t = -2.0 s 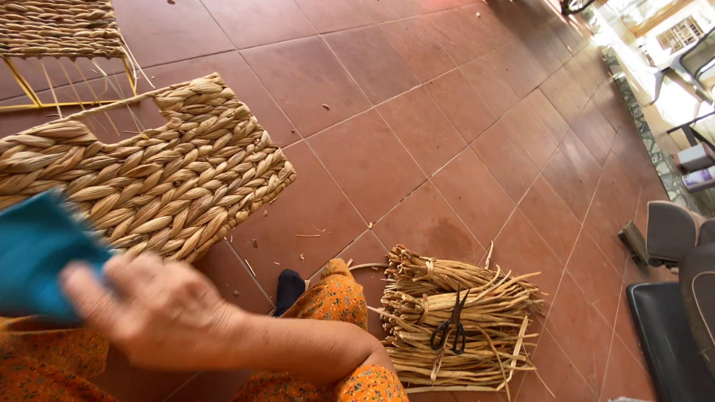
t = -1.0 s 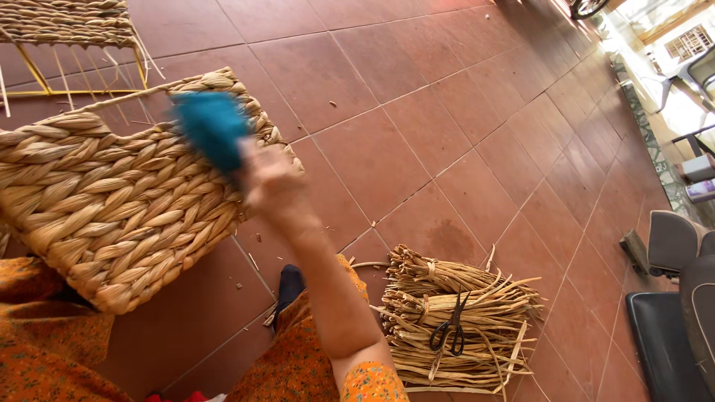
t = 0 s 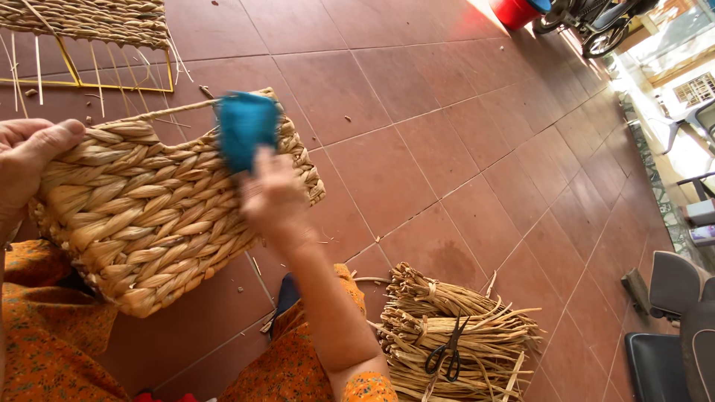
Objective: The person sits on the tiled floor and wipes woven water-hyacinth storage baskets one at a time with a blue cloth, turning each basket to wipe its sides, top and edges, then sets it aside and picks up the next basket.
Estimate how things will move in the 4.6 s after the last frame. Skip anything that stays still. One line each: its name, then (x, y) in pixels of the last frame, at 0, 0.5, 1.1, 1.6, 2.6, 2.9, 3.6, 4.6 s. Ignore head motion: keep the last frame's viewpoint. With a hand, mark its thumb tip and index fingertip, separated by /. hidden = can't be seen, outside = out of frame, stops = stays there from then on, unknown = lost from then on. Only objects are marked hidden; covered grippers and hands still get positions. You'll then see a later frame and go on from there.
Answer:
woven basket with handle cutouts: (173, 201) (163, 198) (179, 223) (219, 223) (229, 210) (238, 204) (247, 205) (243, 214)
blue cloth: (248, 131) (287, 132) (307, 155) (354, 168) (291, 165) (147, 257) (141, 285) (315, 168)
left hand: (75, 121)/(85, 147) (64, 129)/(74, 149) (250, 114)/(215, 109) (248, 135)/(238, 136) (121, 204)/(120, 205) (127, 196)/(126, 206) (138, 203)/(134, 218) (157, 200)/(146, 219)
right hand: (251, 181)/(266, 149) (288, 156)/(300, 131) (317, 157)/(309, 158) (359, 183)/(357, 168) (281, 199)/(294, 175) (228, 252)/(191, 237) (218, 270)/(183, 259) (324, 196)/(325, 176)

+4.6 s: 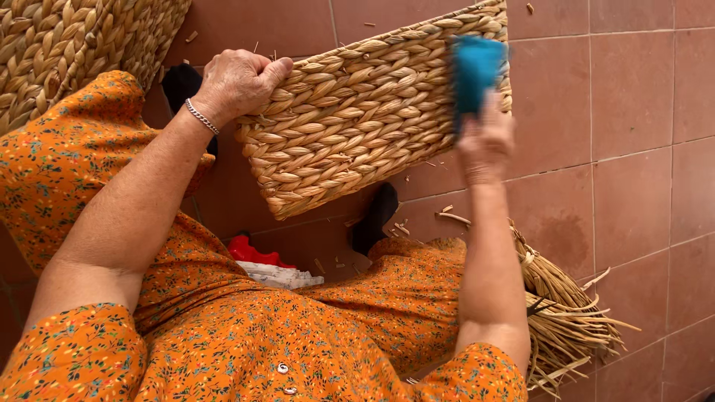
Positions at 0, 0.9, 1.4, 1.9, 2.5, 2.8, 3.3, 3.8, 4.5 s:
woven basket with handle cutouts: (371, 109) (374, 118) (365, 101) (352, 94) (348, 97) (343, 93) (347, 100) (350, 99) (350, 93)
blue cloth: (477, 76) (518, 85) (309, 101) (354, 49) (501, 53) (280, 99) (498, 56) (313, 100) (270, 130)
left hand: (290, 64)/(274, 82) (292, 75)/(277, 88) (267, 32)/(262, 46) (253, 9)/(252, 29) (266, 43)/(260, 46) (239, 1)/(236, 4) (279, 37)/(268, 52) (264, 22)/(257, 33) (260, 16)/(254, 29)
right hand: (470, 118)/(486, 91) (488, 104)/(521, 83) (361, 128)/(341, 100) (367, 110)/(366, 73) (465, 71)/(493, 29) (331, 143)/(311, 107) (471, 71)/(502, 34) (355, 138)/(345, 101) (325, 155)/(306, 123)

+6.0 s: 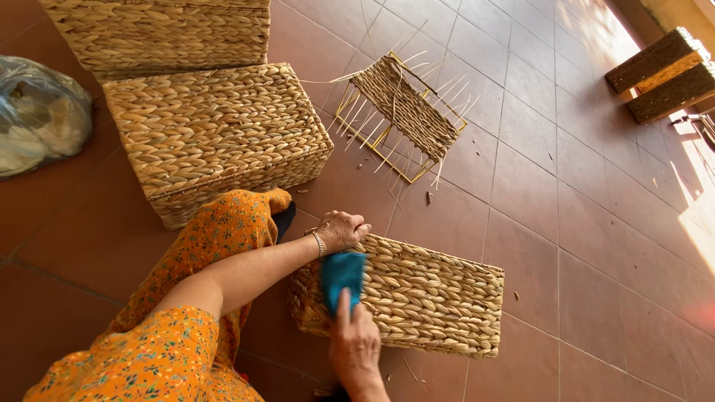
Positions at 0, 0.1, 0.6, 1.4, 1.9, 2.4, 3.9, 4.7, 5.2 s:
woven basket with handle cutouts: (398, 294) (398, 295) (395, 301) (399, 302) (396, 294) (397, 295) (389, 326) (413, 308) (409, 308)
blue cloth: (342, 279) (336, 284) (471, 307) (477, 313) (437, 291) (360, 284) (525, 396) (530, 364) (524, 341)
left hand: (373, 226)/(361, 228) (373, 227)/(361, 229) (375, 236)/(362, 239) (376, 244)/(362, 246) (377, 238)/(368, 235) (377, 237)/(368, 238) (435, 281)/(419, 282) (469, 282)/(465, 278) (453, 270)/(443, 273)
right hand: (351, 323)/(360, 293) (352, 326)/(360, 295) (450, 326)/(467, 322) (453, 329)/(472, 326) (431, 329)/(450, 308) (365, 330)/(379, 300) outside (514, 390)/(541, 374) (505, 352)/(531, 346)

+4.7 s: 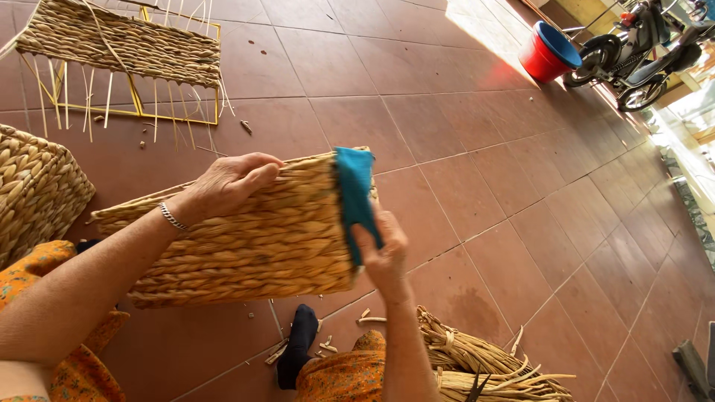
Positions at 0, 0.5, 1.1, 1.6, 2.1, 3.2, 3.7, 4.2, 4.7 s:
woven basket with handle cutouts: (246, 232) (233, 237) (215, 229) (222, 218) (208, 218) (206, 218) (203, 217) (209, 219) (197, 214)
blue cloth: (355, 199) (359, 184) (346, 163) (179, 177) (258, 156) (198, 163) (211, 167) (341, 164) (248, 168)
left hand: (270, 174)/(274, 172) (241, 175)/(242, 184) (188, 147)/(197, 159) (170, 133)/(169, 157) (157, 132)/(162, 155) (161, 131)/(165, 153) (151, 128)/(155, 152) (148, 133)/(145, 166) (123, 144)/(131, 168)
right hand: (357, 226)/(366, 200) (351, 203)/(365, 184) (342, 183)/(355, 164) (227, 226)/(228, 187) (261, 206)/(273, 176) (238, 206)/(237, 168) (230, 221)/(238, 183) (337, 178)/(352, 168) (272, 219)/(281, 189)

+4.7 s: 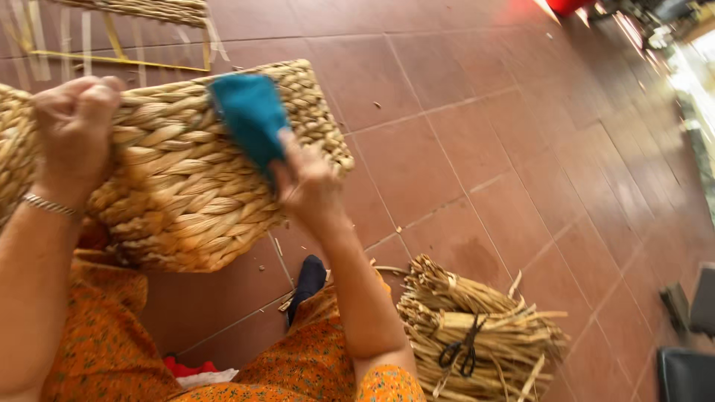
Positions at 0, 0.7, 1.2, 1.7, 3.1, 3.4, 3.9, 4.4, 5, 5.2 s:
woven basket with handle cutouts: (201, 168) (238, 167) (248, 162) (222, 188) (218, 171) (265, 186) (264, 184) (258, 189) (262, 182) (265, 186)
blue cloth: (250, 115) (389, 136) (390, 132) (301, 168) (375, 137) (381, 143) (220, 176) (359, 123) (286, 133) (360, 127)
left hand: (110, 90)/(123, 118) (116, 107)/(129, 126) (174, 106)/(172, 124) (142, 110)/(150, 131) (140, 97)/(153, 108) (179, 152)/(187, 164) (182, 154)/(184, 167) (202, 162)/(201, 181) (188, 153)/(192, 175) (192, 155)/(197, 177)
right hand: (280, 171)/(288, 137) (396, 149)/(392, 144) (389, 156)/(401, 135) (321, 189)/(325, 171) (373, 136)/(376, 141) (373, 137)/(383, 139) (254, 210)/(244, 188) (350, 141)/(365, 124) (303, 164)/(303, 138) (353, 143)/(369, 132)

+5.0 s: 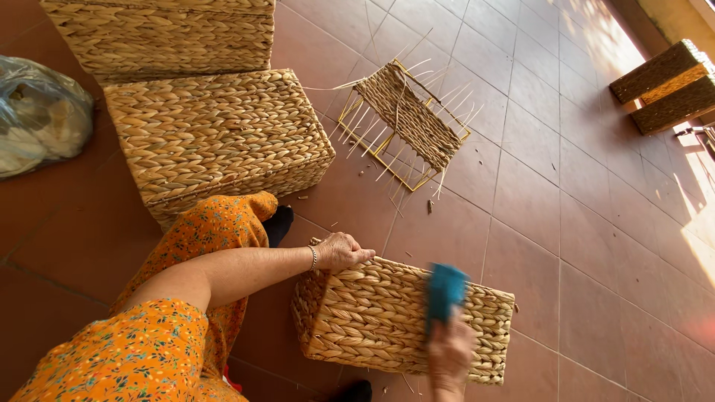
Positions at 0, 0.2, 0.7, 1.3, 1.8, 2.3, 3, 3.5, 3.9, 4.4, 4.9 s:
woven basket with handle cutouts: (402, 316) (401, 321) (407, 324) (417, 322) (408, 330) (412, 330) (415, 319) (411, 319) (410, 325) (405, 318) (404, 327)
blue cloth: (445, 294) (503, 338) (399, 290) (320, 307) (509, 363) (402, 300) (319, 319) (461, 317) (409, 290) (388, 284) (506, 348)
left hand: (378, 255)/(363, 266) (378, 257)/(364, 270) (375, 259)/(358, 269) (370, 257)/(357, 270) (367, 262)/(351, 277) (358, 271)/(339, 281) (366, 258)/(350, 268) (370, 251)/(366, 257) (372, 263)/(356, 270) (377, 252)/(357, 264) (377, 261)/(353, 272)
right hand: (436, 326)/(455, 309) (487, 345)/(508, 349) (404, 331)/(415, 311) (347, 353)/(350, 324) (483, 366)/(512, 375) (411, 348)/(422, 326) (348, 360)/(350, 331) (439, 342)/(464, 334) (412, 328)/(428, 307) (380, 325)/(401, 303) (483, 355)/(504, 362)

